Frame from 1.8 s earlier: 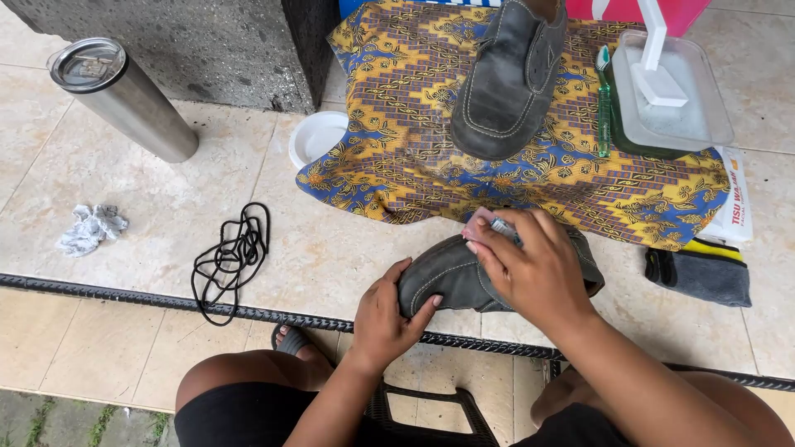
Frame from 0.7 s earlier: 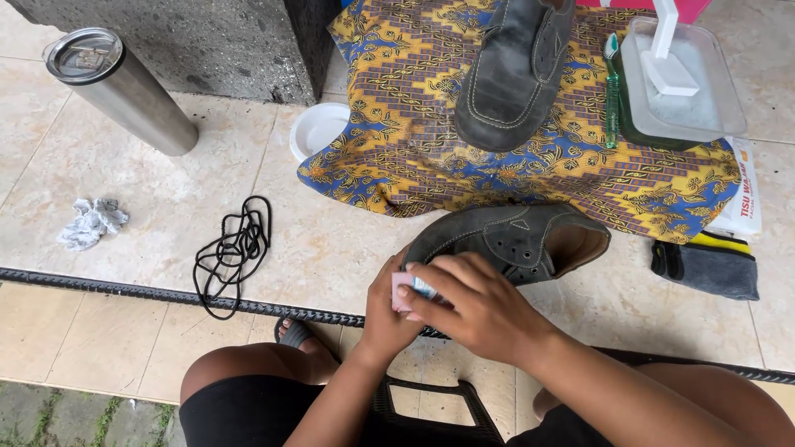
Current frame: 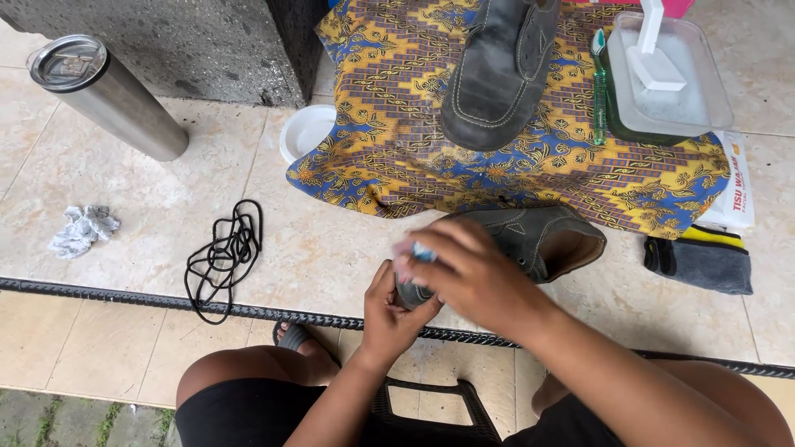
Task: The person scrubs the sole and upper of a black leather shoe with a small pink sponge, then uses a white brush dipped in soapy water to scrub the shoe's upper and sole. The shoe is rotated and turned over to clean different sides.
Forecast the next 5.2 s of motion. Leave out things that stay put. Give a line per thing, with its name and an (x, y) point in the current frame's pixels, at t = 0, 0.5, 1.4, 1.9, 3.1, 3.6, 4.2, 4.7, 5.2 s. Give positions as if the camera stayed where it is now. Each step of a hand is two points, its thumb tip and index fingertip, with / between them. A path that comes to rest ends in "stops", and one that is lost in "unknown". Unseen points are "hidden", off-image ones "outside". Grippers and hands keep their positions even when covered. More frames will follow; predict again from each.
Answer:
black leather shoe: (499, 246) (499, 248) (493, 243) (487, 245) (472, 253) (464, 253) (463, 251) (459, 246) (459, 246)
small pink scrubbing brush: (417, 256) (406, 290) (424, 273) (455, 295) (469, 273) (446, 273) (449, 263) (455, 256) (457, 257)
left hand: (443, 294)/(422, 271) (437, 294)/(422, 278) (455, 311)/(403, 243) (454, 313)/(405, 253) (426, 316)/(400, 309) (406, 270)/(404, 307) (401, 258)/(403, 262) (383, 255)/(397, 254) (381, 252)/(396, 257)
right hand: (411, 275)/(404, 269) (415, 301)/(398, 302) (435, 293)/(420, 286) (448, 316)/(452, 309) (457, 298)/(455, 281) (441, 297)/(434, 274) (434, 283)/(435, 265) (441, 272)/(442, 258) (444, 274)/(445, 257)

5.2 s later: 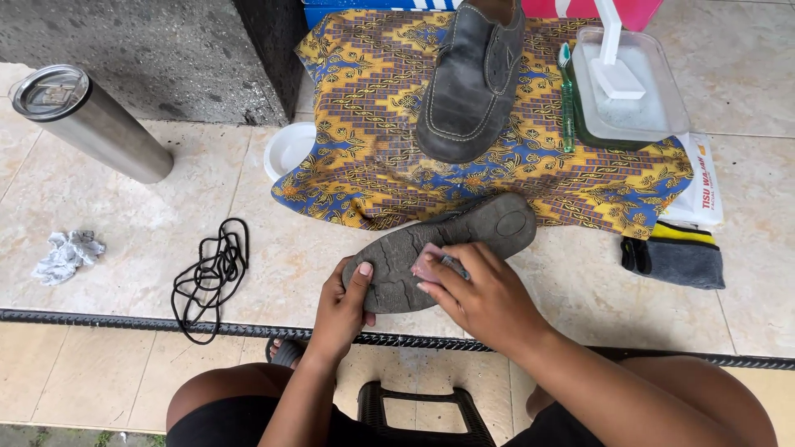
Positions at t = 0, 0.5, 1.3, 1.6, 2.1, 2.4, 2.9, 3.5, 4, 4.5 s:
small pink scrubbing brush: (436, 264) (413, 280) (472, 231) (462, 243) (461, 248) (483, 228) (481, 228) (459, 253) (472, 238) (422, 273)
left hand: (363, 264)/(379, 268) (371, 269)/(379, 274) (362, 265)/(381, 274) (359, 262)/(377, 269) (364, 267)/(379, 273) (366, 268)/(380, 270) (364, 268)/(380, 270) (363, 265)/(379, 271) (364, 265)/(380, 271) (378, 276)/(387, 274)
right hand: (424, 282)/(424, 265) (403, 304)/(401, 276) (460, 248)/(461, 235) (452, 261)/(454, 249) (453, 267)/(453, 254) (475, 242)/(481, 222) (476, 242)/(478, 221) (451, 269)/(452, 252) (464, 253)/(467, 236) (416, 292)/(412, 277)

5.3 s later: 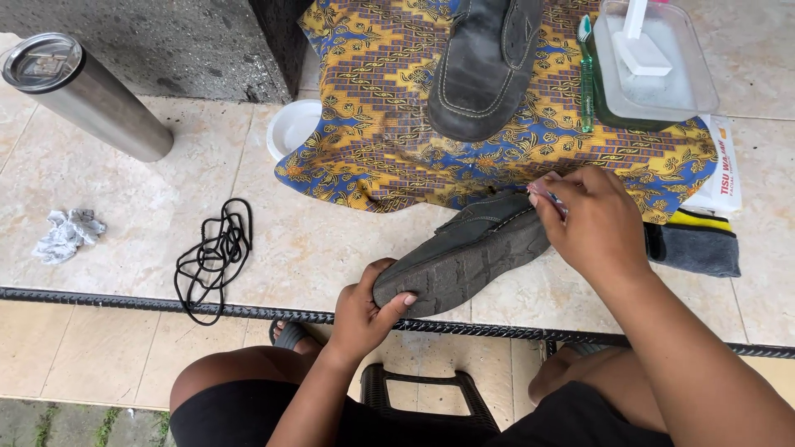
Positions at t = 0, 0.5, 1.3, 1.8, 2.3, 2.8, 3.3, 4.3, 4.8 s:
black leather shoe: (467, 251) (470, 252) (449, 246) (458, 250) (452, 217) (461, 246) (463, 243) (471, 251) (470, 253)
small pink scrubbing brush: (551, 197) (558, 194) (546, 195) (535, 198) (505, 206) (479, 202) (505, 192) (525, 191) (518, 198)
left hand: (410, 296)/(396, 268) (416, 301)/(401, 268) (373, 259)/(373, 248) (362, 240)/(373, 282) (404, 246)/(358, 222) (419, 271)/(397, 248) (416, 269)/(392, 250) (420, 282)/(401, 263) (420, 284)/(401, 265)
right hand: (539, 200)/(547, 183) (549, 193)/(554, 178) (529, 203)/(532, 177) (524, 207)/(528, 175) (495, 219)/(496, 193) (472, 222)/(474, 195) (490, 202)/(499, 176) (517, 203)/(521, 182) (509, 213)/(511, 185)

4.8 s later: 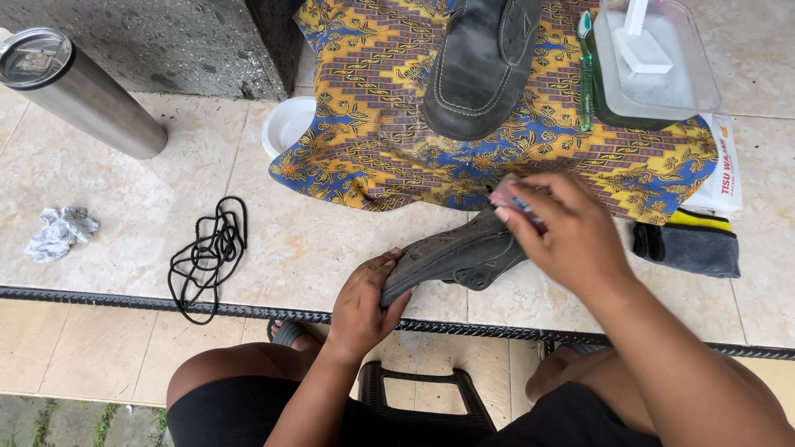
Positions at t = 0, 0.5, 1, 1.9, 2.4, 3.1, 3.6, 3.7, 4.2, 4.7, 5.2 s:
black leather shoe: (465, 253) (468, 246) (457, 241) (466, 239) (457, 239) (450, 242) (478, 243) (473, 243) (464, 242) (461, 244) (455, 243)
small pink scrubbing brush: (514, 199) (536, 188) (524, 190) (527, 182) (533, 186) (469, 222) (410, 260) (419, 258) (463, 222) (502, 199) (576, 191)
left hand: (414, 285)/(395, 266) (411, 282)/(388, 261) (402, 282)/(374, 252) (411, 287)/(383, 258) (405, 286)/(373, 255) (385, 277)/(364, 239) (423, 310)/(389, 246) (420, 303)/(384, 244) (422, 308)/(382, 238) (416, 294)/(382, 239) (397, 278)/(369, 235)
right hand: (504, 214)/(507, 185) (525, 197)/(529, 173) (514, 202)/(524, 178) (517, 187)/(526, 167) (526, 197)/(535, 175) (461, 241)/(463, 216) (404, 279)/(394, 259) (424, 272)/(410, 263) (465, 238)/(460, 232) (492, 218)/(492, 208) (573, 193)/(569, 178)

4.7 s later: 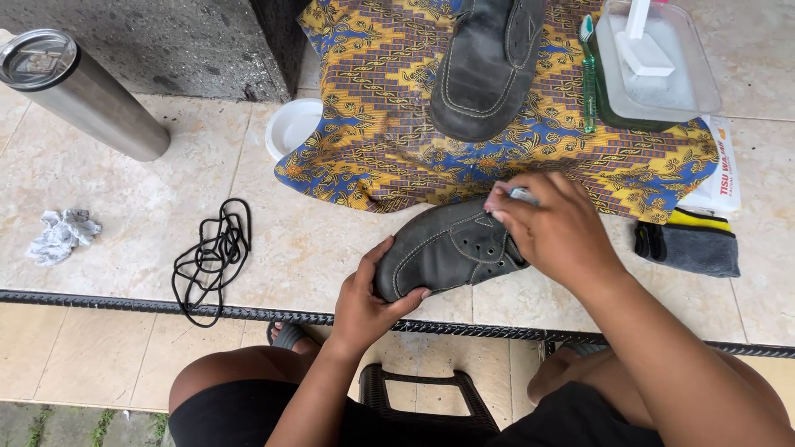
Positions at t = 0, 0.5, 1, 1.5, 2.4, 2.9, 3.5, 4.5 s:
black leather shoe: (467, 243) (461, 243) (464, 249) (464, 246) (442, 231) (450, 233) (477, 270) (451, 246)
small pink scrubbing brush: (508, 199) (581, 190) (574, 189) (571, 220) (557, 205) (562, 177) (566, 190) (494, 206)
left hand: (423, 293)/(388, 239) (404, 278)/(375, 235) (402, 279)/(380, 244) (393, 267)/(376, 231) (378, 244)/(363, 227) (358, 232)/(364, 256) (453, 355)/(455, 272) (423, 301)/(422, 259)
right hand: (499, 217)/(498, 207) (578, 193)/(573, 177) (562, 191)/(560, 170) (561, 200)/(565, 179) (553, 192)/(565, 161) (553, 187)/(565, 151) (556, 190)/(567, 156) (489, 226)/(491, 200)

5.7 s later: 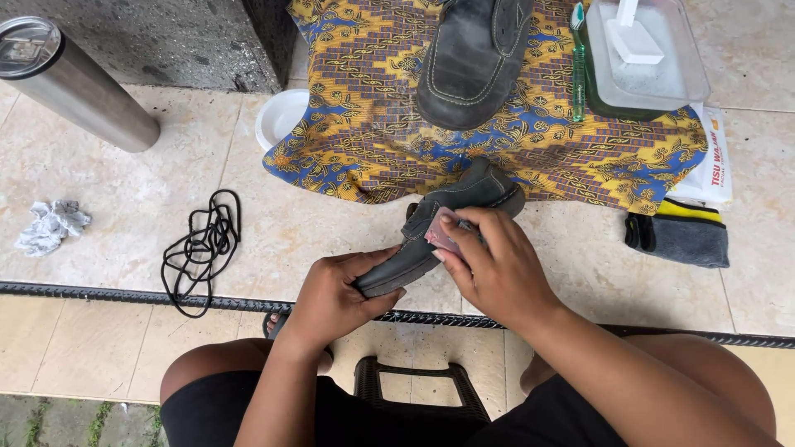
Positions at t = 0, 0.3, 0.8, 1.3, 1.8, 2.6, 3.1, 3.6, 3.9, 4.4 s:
black leather shoe: (437, 231) (435, 227) (439, 227) (453, 240) (455, 239) (429, 256) (437, 249) (440, 248) (433, 249) (434, 243)
small pink scrubbing brush: (450, 232) (514, 186) (519, 176) (415, 275) (416, 277) (555, 161) (533, 172) (505, 194) (459, 235) (407, 264)
left hand: (400, 292)/(402, 250) (393, 292)/(395, 250) (397, 290)/(394, 248) (410, 296)/(379, 281) (405, 291)/(381, 281) (361, 248)/(361, 263) (369, 242)/(367, 262) (370, 248)/(371, 267) (374, 238)/(371, 253) (367, 244)/(358, 242)
right hand: (442, 249)/(443, 224) (508, 184)/(519, 167) (510, 182)/(517, 165) (413, 296)/(408, 277) (408, 305)/(406, 270) (548, 164)/(556, 148) (526, 183)/(535, 163) (495, 202)/(505, 188) (448, 254)/(451, 239) (406, 286)/(400, 274)

